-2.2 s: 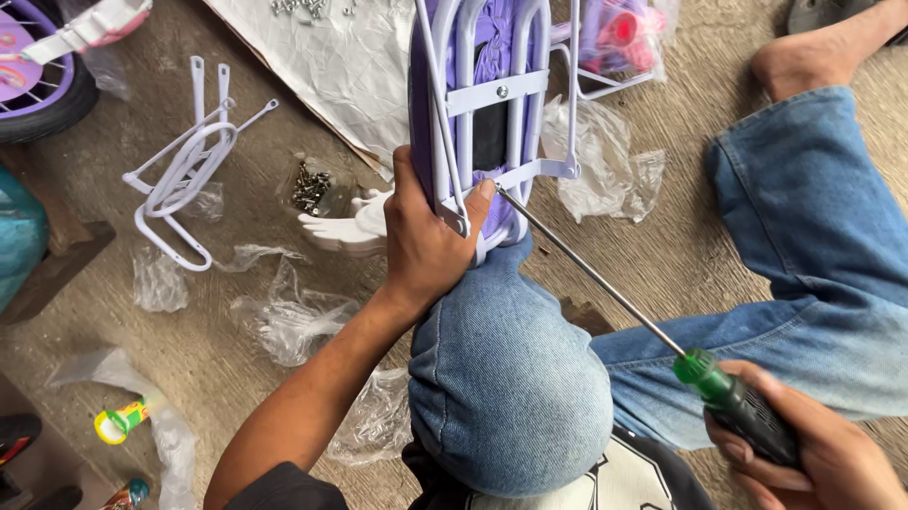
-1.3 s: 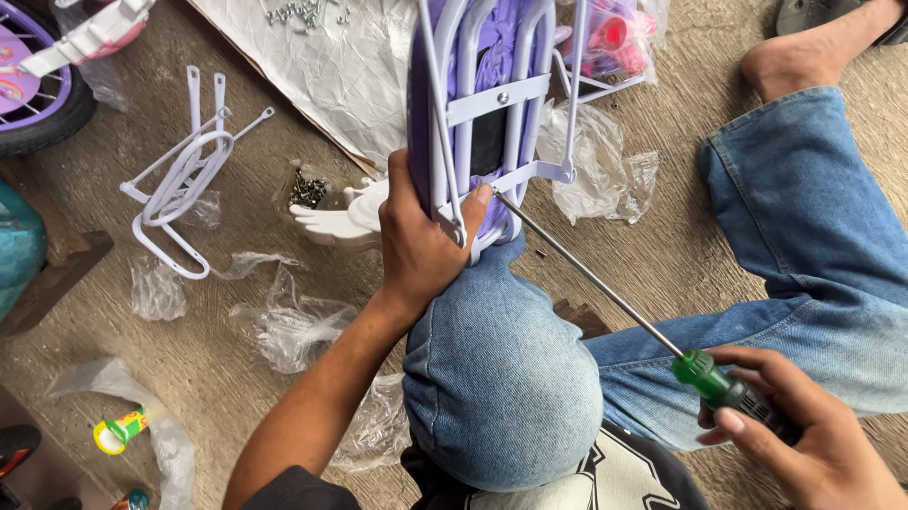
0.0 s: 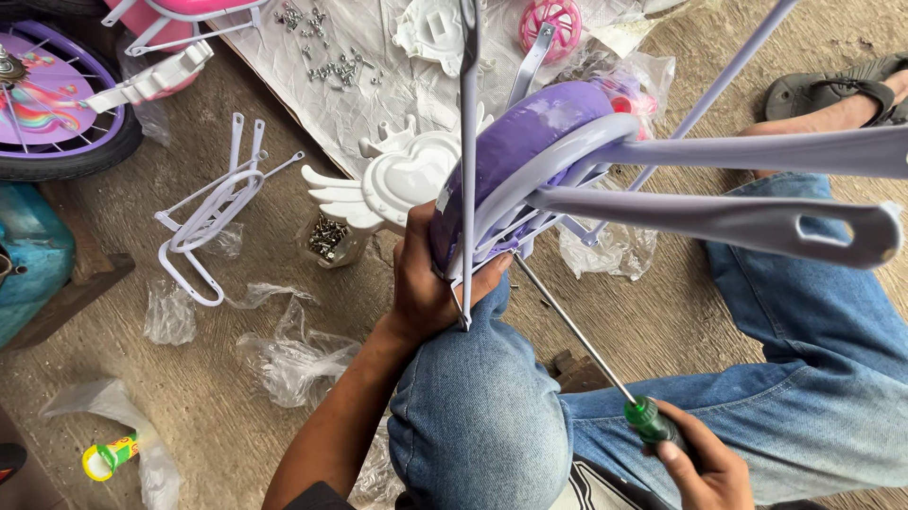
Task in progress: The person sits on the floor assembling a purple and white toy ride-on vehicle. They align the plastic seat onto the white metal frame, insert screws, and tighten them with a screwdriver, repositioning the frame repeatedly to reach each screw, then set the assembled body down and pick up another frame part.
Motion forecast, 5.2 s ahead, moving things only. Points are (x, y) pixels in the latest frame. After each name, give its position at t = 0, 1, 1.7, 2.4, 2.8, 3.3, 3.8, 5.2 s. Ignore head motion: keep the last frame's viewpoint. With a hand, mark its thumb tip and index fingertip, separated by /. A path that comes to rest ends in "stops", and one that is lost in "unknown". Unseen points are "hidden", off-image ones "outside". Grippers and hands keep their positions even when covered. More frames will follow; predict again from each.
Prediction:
purple seat on rack frame with winged backrest: (528, 167) (529, 163) (529, 164) (529, 163) (545, 172) (547, 160) (549, 162) (553, 170)
green-handled screwdriver: (634, 404) (646, 406) (634, 405) (643, 411) (652, 402) (570, 238) (564, 238) (581, 254)
left hand: (504, 258)/(460, 210) (506, 258)/(463, 207) (505, 260)/(462, 209) (508, 259)/(464, 207) (518, 257)/(476, 208) (523, 243)/(476, 190) (522, 243)/(476, 188) (524, 255)/(489, 202)
right hand: (658, 444)/(657, 405) (645, 442)/(685, 407) (638, 441)/(656, 405) (648, 447)/(670, 411) (621, 406)/(637, 394) (525, 243)/(535, 235) (526, 244)/(536, 240) (535, 257)/(549, 247)

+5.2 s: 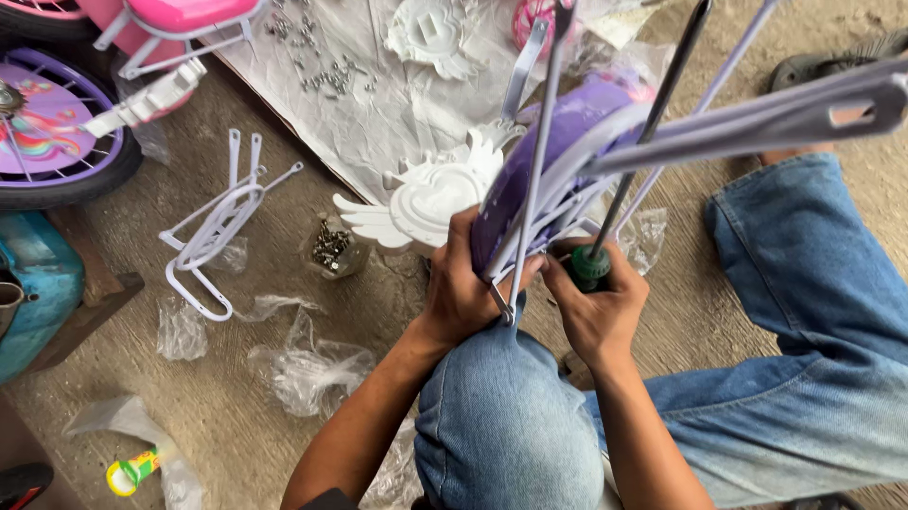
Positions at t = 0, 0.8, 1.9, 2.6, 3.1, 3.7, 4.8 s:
purple seat on rack frame with winged backrest: (560, 173) (558, 173) (558, 178) (568, 189) (572, 193) (576, 190) (556, 176)

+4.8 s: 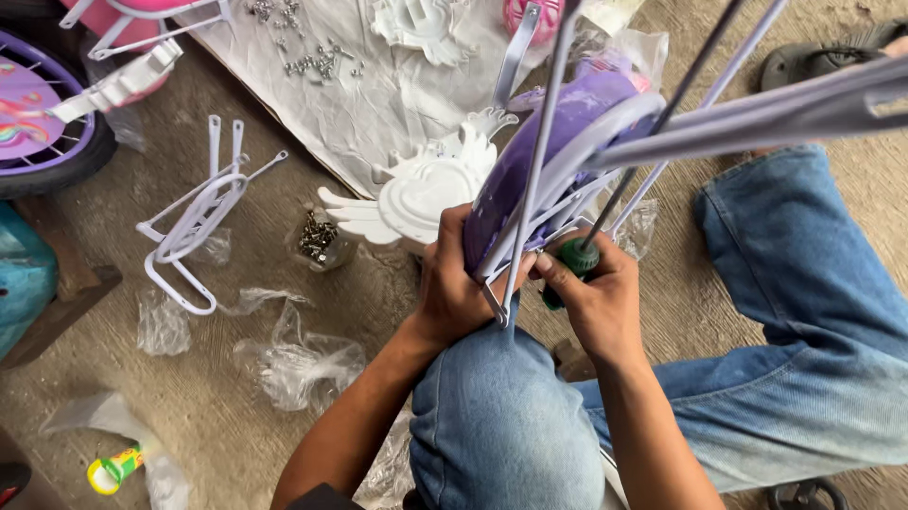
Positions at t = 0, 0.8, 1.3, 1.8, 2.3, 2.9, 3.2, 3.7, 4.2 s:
purple seat on rack frame with winged backrest: (553, 167) (498, 149) (563, 197) (558, 198) (556, 198) (565, 208) (544, 210) (550, 206) (540, 208)
green-handled screwdriver: (583, 249) (699, 379) (668, 424) (668, 423) (668, 423) (664, 431) (641, 437) (643, 447) (656, 433)
left hand: (526, 255)/(488, 214) (494, 222)/(449, 176) (527, 264)/(500, 210) (521, 266)/(495, 208) (522, 265)/(494, 207) (525, 271)/(503, 220) (508, 271)/(484, 227) (514, 269)/(491, 220) (516, 267)/(488, 225)
right hand: (538, 258)/(547, 257) (714, 433)/(726, 365) (686, 473)/(696, 413) (684, 471)/(695, 414) (681, 473)/(693, 414) (683, 470)/(689, 432) (687, 501)/(663, 456) (686, 490)/(665, 447) (690, 501)/(703, 453)

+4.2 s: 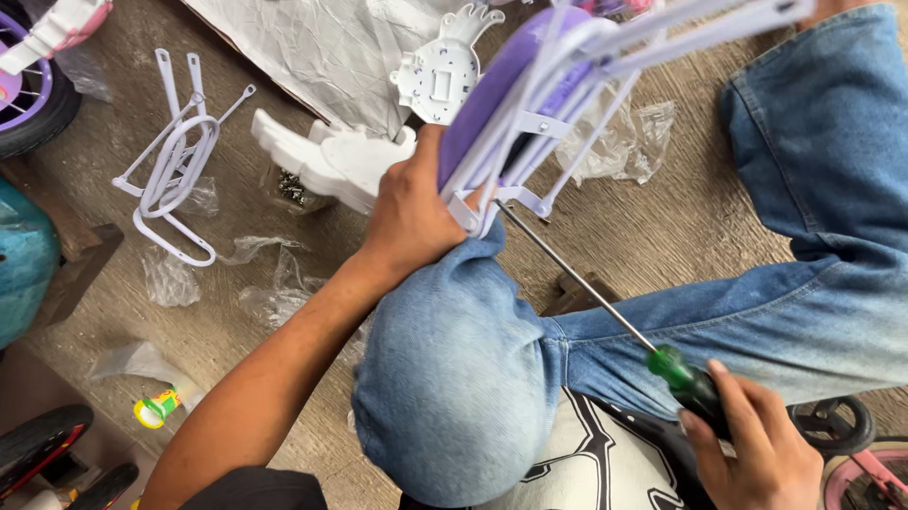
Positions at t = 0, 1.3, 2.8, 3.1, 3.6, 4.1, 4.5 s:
purple seat on rack frame with winged backrest: (518, 111) (510, 118) (515, 120) (509, 117) (501, 114) (499, 105) (489, 107)
left hand: (494, 184)/(461, 138) (485, 190)/(451, 138) (484, 195)/(453, 143) (482, 189)/(445, 147) (481, 186)/(446, 144) (485, 182)/(444, 140) (472, 185)/(432, 135)
right hand: (691, 419)/(709, 373) (697, 432)/(725, 394) (696, 424)/(723, 375) (707, 444)/(693, 382) (716, 423)/(688, 374) (715, 416)/(735, 361) (721, 421)/(716, 361)

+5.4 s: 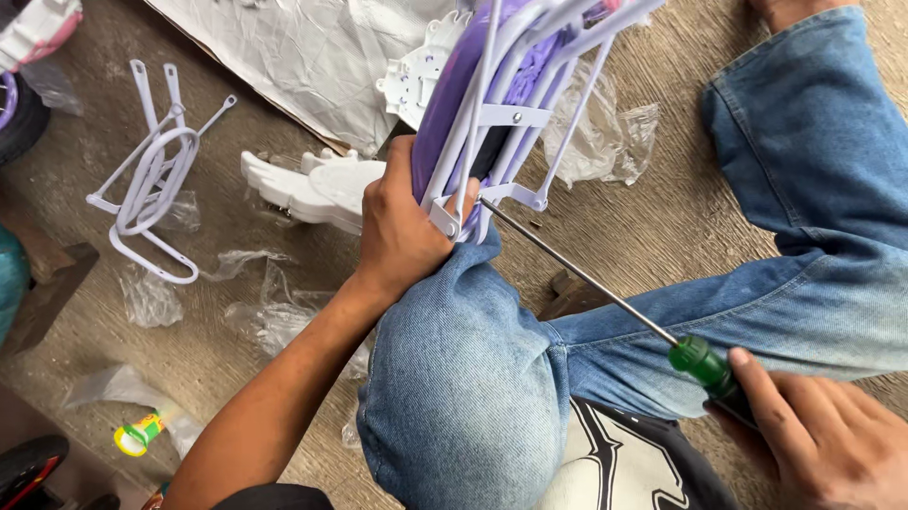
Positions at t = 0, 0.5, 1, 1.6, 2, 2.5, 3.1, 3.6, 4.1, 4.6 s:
purple seat on rack frame with winged backrest: (485, 111) (473, 105) (469, 110) (473, 112) (474, 103) (472, 98) (434, 51) outside (448, 7) (444, 6)
green-handled screwdriver: (681, 347) (670, 334) (676, 325) (684, 329) (691, 331) (683, 330) (736, 324) (624, 180) (597, 203) (597, 203)
left hand: (474, 184)/(433, 144) (464, 181)/(422, 142) (459, 185)/(417, 148) (463, 183)/(418, 150) (468, 182)/(425, 151) (465, 177)/(420, 137) (429, 134)/(384, 98) (379, 77)/(416, 73) (441, 92)/(440, 69) (421, 86)/(455, 76)
right hand: (721, 408)/(740, 352) (718, 402)/(747, 336) (739, 378)/(763, 315) (747, 370)/(740, 319) (756, 375)/(758, 328) (721, 386)/(739, 329) (778, 373)/(769, 306) (630, 216)/(640, 176) (628, 91)/(588, 79) outside

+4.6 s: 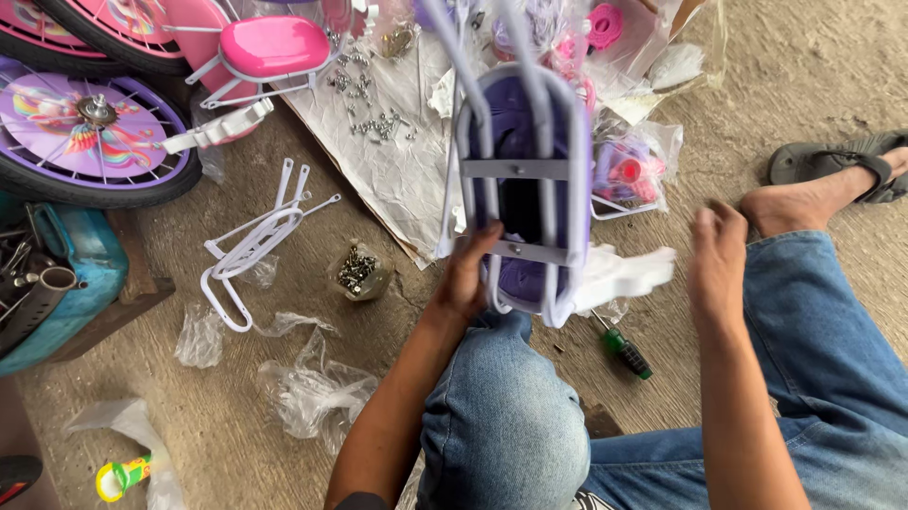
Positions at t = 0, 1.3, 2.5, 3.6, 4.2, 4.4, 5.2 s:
purple seat on rack frame with winged backrest: (522, 184) (549, 283) (448, 196) (294, 25) (335, 55) (335, 55) hidden
left hand: (495, 228)/(519, 226) (484, 324)/(491, 313) (419, 211)/(408, 195) (481, 240)/(474, 223) (496, 265)/(493, 248) (505, 270)/(497, 256) (490, 228)/(474, 225)
right hand: (713, 209)/(711, 195) (707, 344)/(718, 315) (666, 260)/(593, 255) (313, 24)/(325, 36) (624, 215)/(616, 205) (649, 278)/(648, 270) (519, 205)/(521, 189)

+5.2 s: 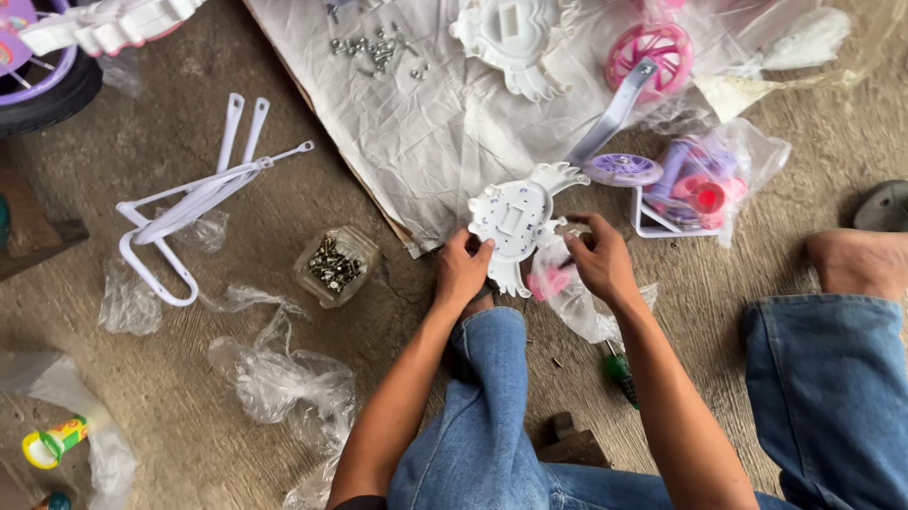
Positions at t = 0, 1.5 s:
bare lavender metal rack frame: (191, 205) (184, 229)
large white winged plastic plate: (511, 25) (570, 138)
left hand: (505, 227)/(484, 214) (93, 291)/(121, 299)
right hand: (552, 219)/(556, 192) (598, 226)/(595, 205)

